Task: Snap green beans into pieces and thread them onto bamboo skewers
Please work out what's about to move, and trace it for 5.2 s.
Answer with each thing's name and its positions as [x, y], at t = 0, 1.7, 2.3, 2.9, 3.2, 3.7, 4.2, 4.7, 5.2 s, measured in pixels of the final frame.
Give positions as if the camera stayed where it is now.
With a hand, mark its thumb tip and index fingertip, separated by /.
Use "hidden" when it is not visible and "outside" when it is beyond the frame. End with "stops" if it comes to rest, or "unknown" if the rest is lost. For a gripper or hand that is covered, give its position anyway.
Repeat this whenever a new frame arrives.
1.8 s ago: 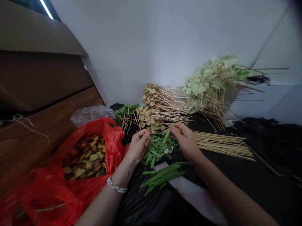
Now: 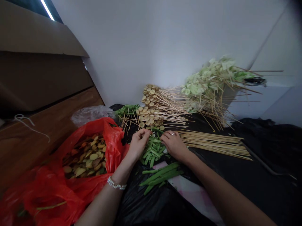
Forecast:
short green bean piece: [150, 172] [150, 172] [150, 172] [149, 172] [148, 170] [158, 130] hidden hidden hidden
green bean: [176, 164] [176, 164] [176, 164] [176, 164] [176, 164] [176, 164] [166, 167] [165, 162] [166, 142]
left hand: [153, 131]/[153, 135] [153, 133]/[153, 127] [148, 132]/[149, 137] [146, 135]/[147, 135] [147, 134]/[149, 134] [151, 131]/[154, 136] [148, 131]/[149, 135] [149, 130]/[149, 137] [161, 142]/[158, 147]
right hand: [163, 142]/[162, 141] [163, 135]/[162, 142] [166, 131]/[164, 136] [156, 171]/[156, 171] [157, 168]/[157, 172] [161, 137]/[161, 138] [168, 168]/[164, 170] [166, 160]/[162, 164] [166, 142]/[162, 145]

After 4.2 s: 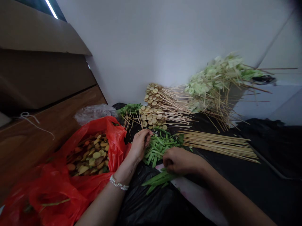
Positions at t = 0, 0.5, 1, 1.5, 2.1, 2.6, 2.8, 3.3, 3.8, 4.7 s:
green bean: [169, 168] [169, 162] [170, 142] [172, 142] [169, 143] [171, 135] [173, 131] [166, 138] stops
left hand: [151, 130]/[152, 134] [152, 129]/[152, 137] [164, 141]/[161, 146] [163, 143]/[165, 145] [159, 141]/[157, 147] [153, 131]/[156, 140] [160, 135]/[161, 143] [161, 138]/[158, 145] [159, 133]/[159, 143] [167, 142]/[165, 147]
right hand: [171, 168]/[167, 170] [169, 160]/[164, 164] [169, 141]/[165, 145] [167, 142]/[166, 144] [163, 141]/[162, 145] [179, 122]/[183, 122] [183, 120]/[185, 121] [164, 140]/[162, 139] [164, 138]/[160, 138] [172, 127]/[174, 128]

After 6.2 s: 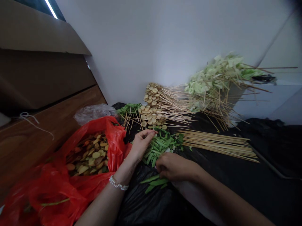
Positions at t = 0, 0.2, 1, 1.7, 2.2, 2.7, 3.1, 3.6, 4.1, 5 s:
green bean: [157, 177] [155, 174] [163, 157] [169, 141] [174, 142] [170, 143] [174, 144] [174, 131] [166, 138] [178, 138]
left hand: [157, 133]/[157, 133] [157, 132]/[157, 134] [156, 131]/[156, 132] [161, 136]/[158, 143] [160, 141]/[162, 147] [159, 138]/[156, 144] [151, 133]/[150, 137] [165, 139]/[164, 149] [161, 139]/[160, 146] [145, 129]/[143, 136]
right hand: [163, 175]/[161, 175] [161, 174]/[160, 175] [160, 188]/[158, 184] [165, 140]/[163, 145] [165, 140]/[164, 144] [162, 140]/[158, 139] [174, 127]/[171, 127] [187, 120]/[185, 117] [167, 139]/[165, 140] [176, 126]/[174, 125]

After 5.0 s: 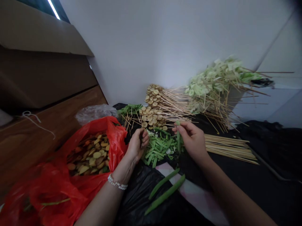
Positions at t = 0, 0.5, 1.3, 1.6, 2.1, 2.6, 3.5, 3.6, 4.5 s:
green bean: [179, 138] [168, 139] [166, 133] hidden hidden hidden hidden hidden hidden
green bean: [163, 181] [163, 181] [163, 181] [163, 181] [159, 184] [157, 182] [170, 142] [170, 142] [179, 136]
left hand: [146, 129]/[144, 137] [166, 141]/[164, 150] [156, 131]/[156, 138] [158, 134]/[157, 129] [159, 134]/[159, 134] [158, 134]/[157, 134] [163, 141]/[164, 142] [162, 142]/[165, 143] [151, 135]/[151, 138]
right hand: [177, 127]/[175, 126] [170, 130]/[173, 131] [170, 131]/[174, 133] [167, 139]/[167, 134] [164, 180]/[162, 181] [165, 180]/[162, 180] [166, 141]/[164, 142] [166, 142]/[166, 144] [186, 121]/[186, 122]

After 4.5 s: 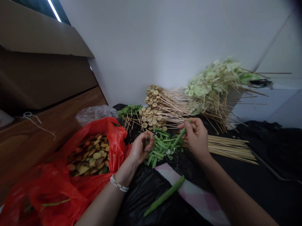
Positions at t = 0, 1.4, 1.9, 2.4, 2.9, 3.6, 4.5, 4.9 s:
green bean: [179, 137] [170, 142] [171, 140] [167, 139] [165, 135] hidden hidden hidden
long green bean: [165, 196] [165, 196] [165, 196] [165, 196] [165, 196] [161, 200] [169, 141] [176, 142]
left hand: [151, 135]/[151, 138] [159, 143]/[158, 148] [152, 138]/[155, 139] [166, 143]/[165, 149] [153, 131]/[154, 135] [157, 134]/[157, 133] [157, 133]/[157, 141] [162, 140]/[160, 148]
right hand: [186, 121]/[186, 123] [164, 142]/[161, 142] [180, 124]/[182, 125] [173, 129]/[176, 129] [172, 130]/[175, 132] [162, 201]/[160, 192] [167, 143]/[165, 140] [167, 142]/[166, 145]

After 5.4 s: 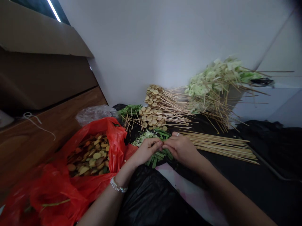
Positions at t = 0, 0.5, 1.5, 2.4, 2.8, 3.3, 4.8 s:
long green bean: [175, 146] [173, 145] [177, 145] [169, 143] [173, 138] [185, 127] [181, 139]
left hand: [165, 143]/[162, 152] [159, 135]/[159, 145] [159, 142]/[157, 149] [161, 136]/[159, 146] [158, 138]/[157, 146] [146, 135]/[148, 131] [159, 142]/[161, 144]
right hand: [163, 145]/[166, 151] [162, 140]/[158, 141] [163, 143]/[163, 146] [168, 136]/[163, 134] [185, 123]/[182, 121] [201, 115]/[198, 115] [163, 145]/[157, 142]

